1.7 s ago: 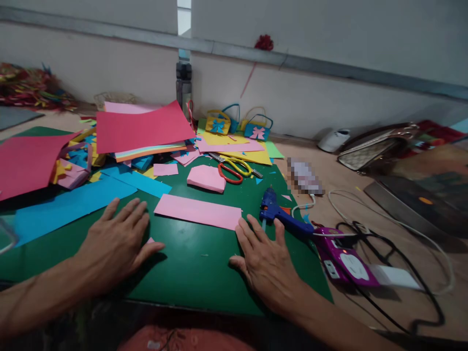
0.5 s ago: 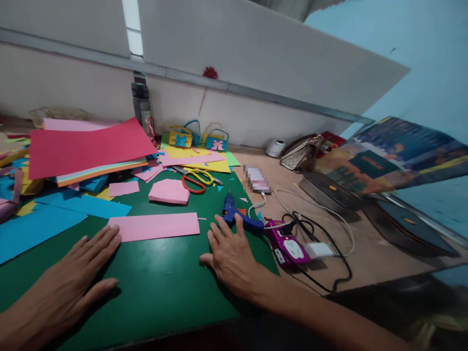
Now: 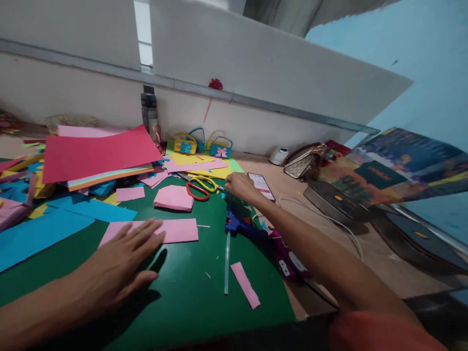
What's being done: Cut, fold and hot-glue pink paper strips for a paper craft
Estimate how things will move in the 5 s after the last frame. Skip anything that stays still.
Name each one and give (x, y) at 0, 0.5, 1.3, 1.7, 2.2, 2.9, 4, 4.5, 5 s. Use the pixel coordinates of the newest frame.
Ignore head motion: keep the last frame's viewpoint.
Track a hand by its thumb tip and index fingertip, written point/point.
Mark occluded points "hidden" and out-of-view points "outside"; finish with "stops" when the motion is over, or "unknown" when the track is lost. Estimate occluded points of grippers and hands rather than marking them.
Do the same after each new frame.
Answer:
yellow utility knife: (218, 187) (215, 184) (222, 217) (220, 232) (223, 240) (234, 222) (218, 234) (217, 240) (219, 245)
blue hot glue gun: (240, 225) (240, 225) (240, 225) (240, 225) (240, 225) (234, 212) (231, 201) stops
left hand: (152, 271)/(168, 237) (178, 272)/(193, 236) (169, 252)/(183, 233) (164, 248)/(181, 234) (163, 252)/(179, 237) (164, 252)/(179, 237) (164, 253)/(179, 239) (160, 251)/(179, 239) (167, 241)/(179, 241)
right hand: (223, 187)/(226, 181) (215, 189)/(217, 183) (240, 225)/(236, 225) (236, 238)/(229, 236) (238, 245)/(237, 249) (250, 222)/(247, 218) (231, 237)/(224, 230) (233, 243)/(225, 241) (232, 248)/(221, 246)

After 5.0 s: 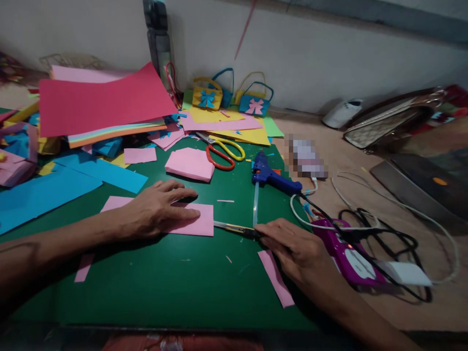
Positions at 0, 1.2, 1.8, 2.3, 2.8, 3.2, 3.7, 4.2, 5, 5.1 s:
folded pink paper strip: (157, 216) (164, 220) (162, 219) (174, 220) (165, 227) (165, 226) (166, 226) (165, 224) stops
yellow utility knife: (247, 231) (246, 230) (241, 233) (244, 222) (243, 221) (242, 221) (238, 224) (225, 227) (205, 236) (206, 239)
left hand: (183, 216)/(196, 216) (181, 227)/(210, 218) (184, 226)/(210, 218) (191, 219)/(213, 207) (171, 220)/(196, 215) (168, 219)/(196, 215) (166, 220)/(195, 215) (167, 219)/(194, 214) (172, 218)/(195, 212) (173, 219)/(195, 212)
right hand: (266, 237)/(249, 231) (269, 233)/(249, 230) (265, 237)/(244, 231) (264, 224)/(246, 220) (262, 221)/(245, 220) (258, 221)/(242, 221) (256, 224)/(239, 223) (251, 229)/(228, 228) (224, 238)/(210, 243) (221, 237)/(208, 243)

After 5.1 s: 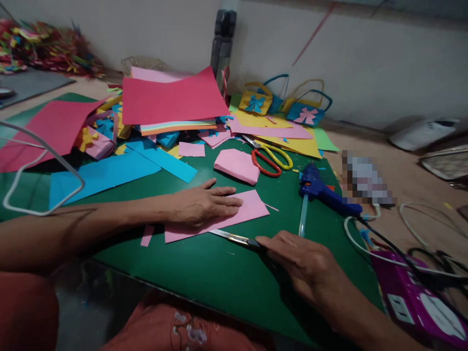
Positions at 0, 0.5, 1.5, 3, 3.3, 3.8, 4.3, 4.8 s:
folded pink paper strip: (215, 216) (215, 215) (214, 217) (217, 220) (228, 230) (235, 228) (231, 227) (231, 224)
yellow utility knife: (249, 242) (224, 243) (210, 269) (318, 213) stops
long narrow pink paper strip: hidden hidden hidden (201, 159) (187, 166) stops
left hand: (217, 216)/(238, 214) (218, 216)/(239, 213) (216, 216)/(238, 215) (215, 168)/(219, 156) (224, 240)/(223, 238) (215, 222)/(211, 231) (195, 216)/(190, 225) (194, 213)/(186, 221)
right hand: (270, 244)/(251, 246) (251, 246)/(232, 250) (246, 271)/(225, 275) (270, 240)/(266, 244) (283, 256)/(273, 262) (275, 244)/(265, 251) (273, 235)/(275, 253) (274, 222)/(276, 239)

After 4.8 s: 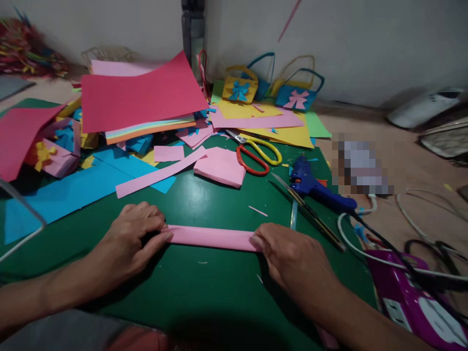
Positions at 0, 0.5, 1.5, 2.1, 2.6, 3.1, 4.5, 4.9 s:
left hand: (170, 229)/(163, 237) (164, 225)/(159, 236) (170, 225)/(162, 237) (168, 224)/(160, 236) (167, 221)/(160, 236) (168, 223)/(176, 206) (146, 241)/(169, 228) (151, 240)/(170, 224)
right hand: (258, 232)/(262, 250) (260, 233)/(260, 246) (258, 236)/(262, 249) (260, 238)/(263, 249) (256, 233)/(260, 245) (258, 230)/(262, 236) (261, 231)/(253, 210) (259, 234)/(251, 212)

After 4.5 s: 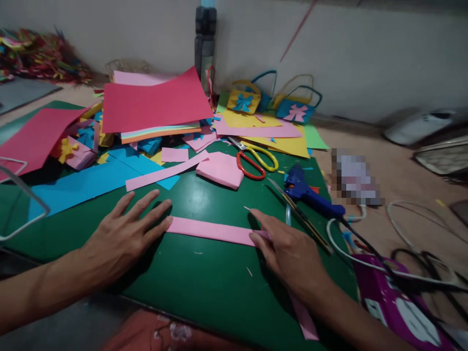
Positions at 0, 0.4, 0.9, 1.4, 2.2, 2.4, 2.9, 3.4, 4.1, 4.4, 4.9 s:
folded pink paper strip: (211, 231) (212, 230) (212, 231) (216, 230) (211, 226) (217, 232) (216, 233) (217, 234) (212, 232) (222, 235) (214, 236)
left hand: (151, 230)/(172, 221) (155, 229)/(173, 218) (179, 269)/(175, 215) (206, 296)/(204, 224) (182, 258)/(169, 203) (226, 300)/(226, 225) (229, 313)/(242, 242) (230, 313)/(242, 244) (224, 311)/(233, 234) (193, 281)/(200, 219) (203, 280)/(198, 215)
right hand: (255, 230)/(249, 210) (253, 232)/(247, 212) (254, 231)/(247, 213) (256, 231)/(247, 213) (255, 231)/(247, 211) (254, 233)/(248, 211) (267, 239)/(259, 213) (271, 241)/(260, 217) (262, 259)/(250, 250) (281, 267)/(263, 251) (263, 255)/(248, 237)

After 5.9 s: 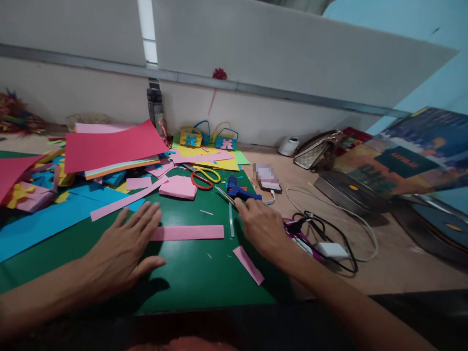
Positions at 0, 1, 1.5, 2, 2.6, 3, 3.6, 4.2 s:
folded pink paper strip: (183, 233) (172, 234) (171, 234) (173, 232) (175, 231) (176, 234) (169, 243) (170, 241)
yellow utility knife: (231, 200) (233, 240) (231, 244) (231, 245) (229, 247) (223, 232) stops
left hand: (165, 257)/(166, 217) (177, 238)/(198, 225) (185, 239)/(200, 228) (187, 250)/(201, 227) (187, 252)/(203, 227) (192, 246)/(199, 219) (187, 228)/(198, 228) (185, 227)/(198, 227)
right hand: (245, 215)/(236, 207) (268, 259)/(244, 245) (252, 252)/(237, 244) (255, 251)/(237, 241) (250, 251)/(231, 241) (248, 236)/(228, 229) stops

